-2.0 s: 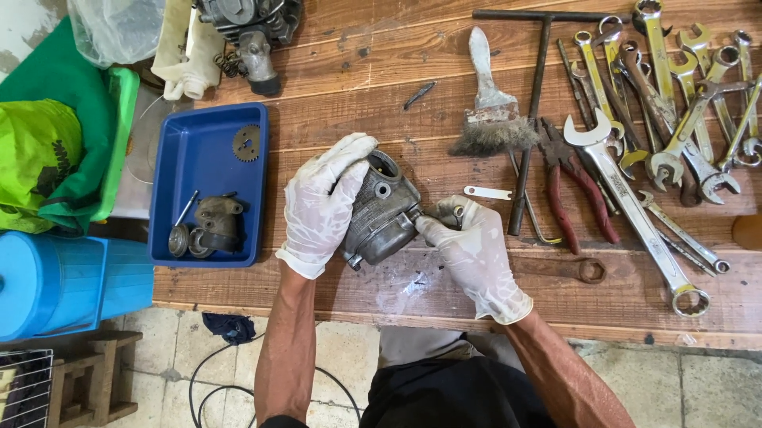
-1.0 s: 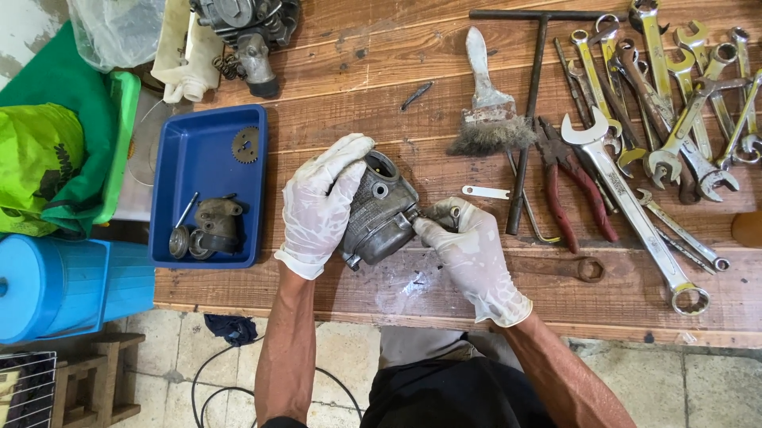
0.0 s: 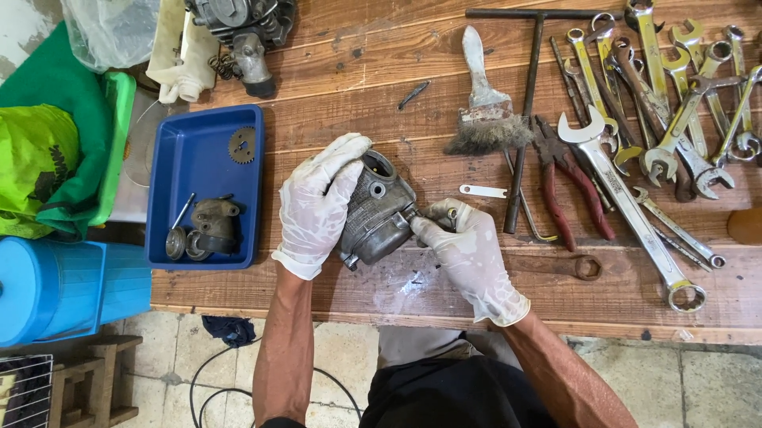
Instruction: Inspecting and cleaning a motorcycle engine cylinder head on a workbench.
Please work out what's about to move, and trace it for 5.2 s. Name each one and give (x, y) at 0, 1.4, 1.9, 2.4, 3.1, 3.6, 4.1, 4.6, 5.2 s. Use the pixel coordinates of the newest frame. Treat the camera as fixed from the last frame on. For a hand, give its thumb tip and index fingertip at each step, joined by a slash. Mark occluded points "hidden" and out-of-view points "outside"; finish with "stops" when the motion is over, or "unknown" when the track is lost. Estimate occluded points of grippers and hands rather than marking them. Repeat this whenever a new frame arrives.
small combination wrench: (450, 218) (451, 216) (450, 219) (449, 219) (458, 221) (448, 230) (451, 227) (446, 227) (485, 185)
small dark bolt: (411, 215) (413, 216) (414, 217) (413, 215) (414, 218) (418, 220) (419, 219) (420, 220) (445, 200)
left hand: (359, 162)/(368, 144) (358, 160)/(367, 143) (358, 162)/(367, 144) (358, 161)/(367, 143) (359, 162)/(368, 144) (358, 162)/(366, 144) (358, 162)/(367, 144) (359, 165)/(368, 146) (380, 289)/(361, 181)
right hand: (409, 220)/(413, 218) (426, 214)/(422, 219) (426, 213)/(422, 228) (419, 214)/(416, 223) (419, 225)/(423, 221) (422, 234)/(419, 233) (426, 230)/(420, 225) (428, 234)/(420, 229) (482, 191)/(492, 185)

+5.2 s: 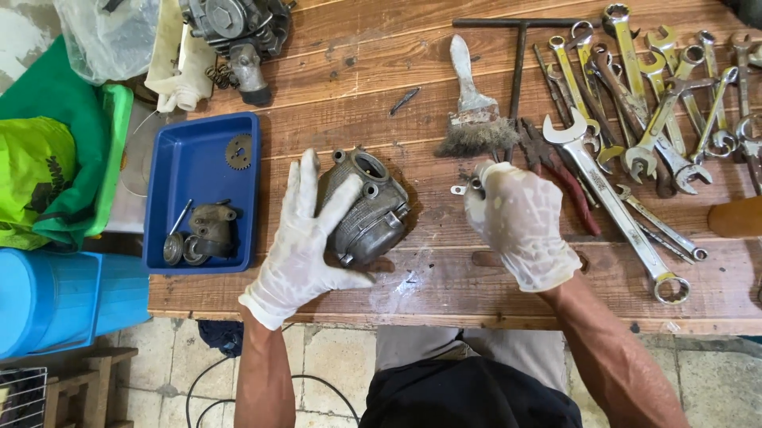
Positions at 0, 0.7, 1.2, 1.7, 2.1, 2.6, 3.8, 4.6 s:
grey metal cylinder head: (363, 208) (359, 192) (359, 192) (359, 192) (359, 192) (359, 192) (340, 193) (353, 186)
small combination wrench: (475, 184) (516, 234) (432, 254) (424, 249) (419, 255) (413, 261) (423, 250) (408, 219)
small dark bolt: (439, 200) (472, 176) stops
small dark bolt: (348, 266) (348, 266) (348, 266) (384, 244) (386, 244) (385, 243) (384, 241) (376, 227)
left hand: (375, 284)/(355, 180) (345, 248)/(298, 208) (377, 264)/(381, 253) (383, 257)/(381, 249) (385, 259)/(380, 251) (386, 257)/(378, 251) (333, 247)/(319, 153) (378, 226)/(338, 140)
right hand: (472, 190)/(482, 184) (500, 259)/(484, 235) (462, 255)/(469, 243) (451, 245)/(453, 238) (447, 258)/(444, 251) (430, 274)/(426, 260) (427, 256)/(425, 247) (406, 221)/(409, 213)

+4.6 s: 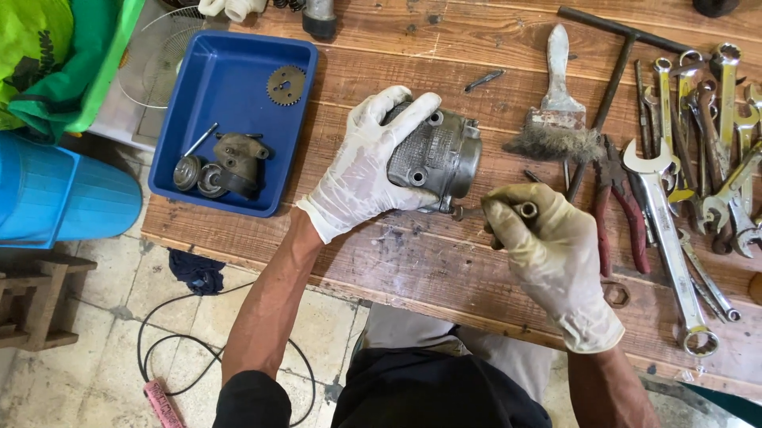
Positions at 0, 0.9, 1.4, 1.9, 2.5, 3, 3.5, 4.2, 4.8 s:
small combination wrench: (491, 210) (472, 169) (448, 239) (466, 237) (485, 205) (490, 204) (483, 224) (499, 198) (473, 151)
right hand: (492, 213)/(491, 204) (456, 165)/(458, 182) (440, 267)/(432, 255) (459, 262)/(468, 212) (461, 198)/(459, 194) (458, 204)/(459, 199) (492, 246)/(483, 211) (507, 194)/(505, 190) (463, 149)/(472, 143)

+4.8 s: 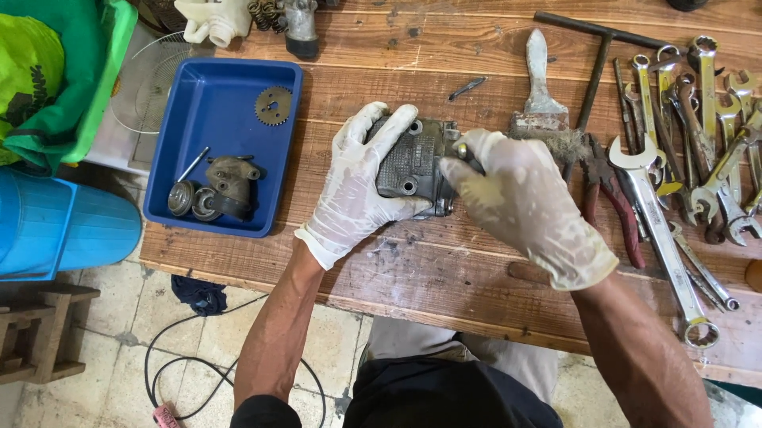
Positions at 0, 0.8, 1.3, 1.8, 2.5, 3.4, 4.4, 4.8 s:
small combination wrench: (458, 160) (440, 247) (447, 234) (462, 248) (486, 208) (488, 207) (485, 221) (460, 269)
right hand: (448, 160)/(458, 152) (436, 280)/(427, 257) (440, 260)/(442, 250) (450, 252)/(462, 233) (448, 212)/(445, 199) (452, 206)/(452, 211) (453, 232)/(456, 218) (459, 268)/(447, 245)

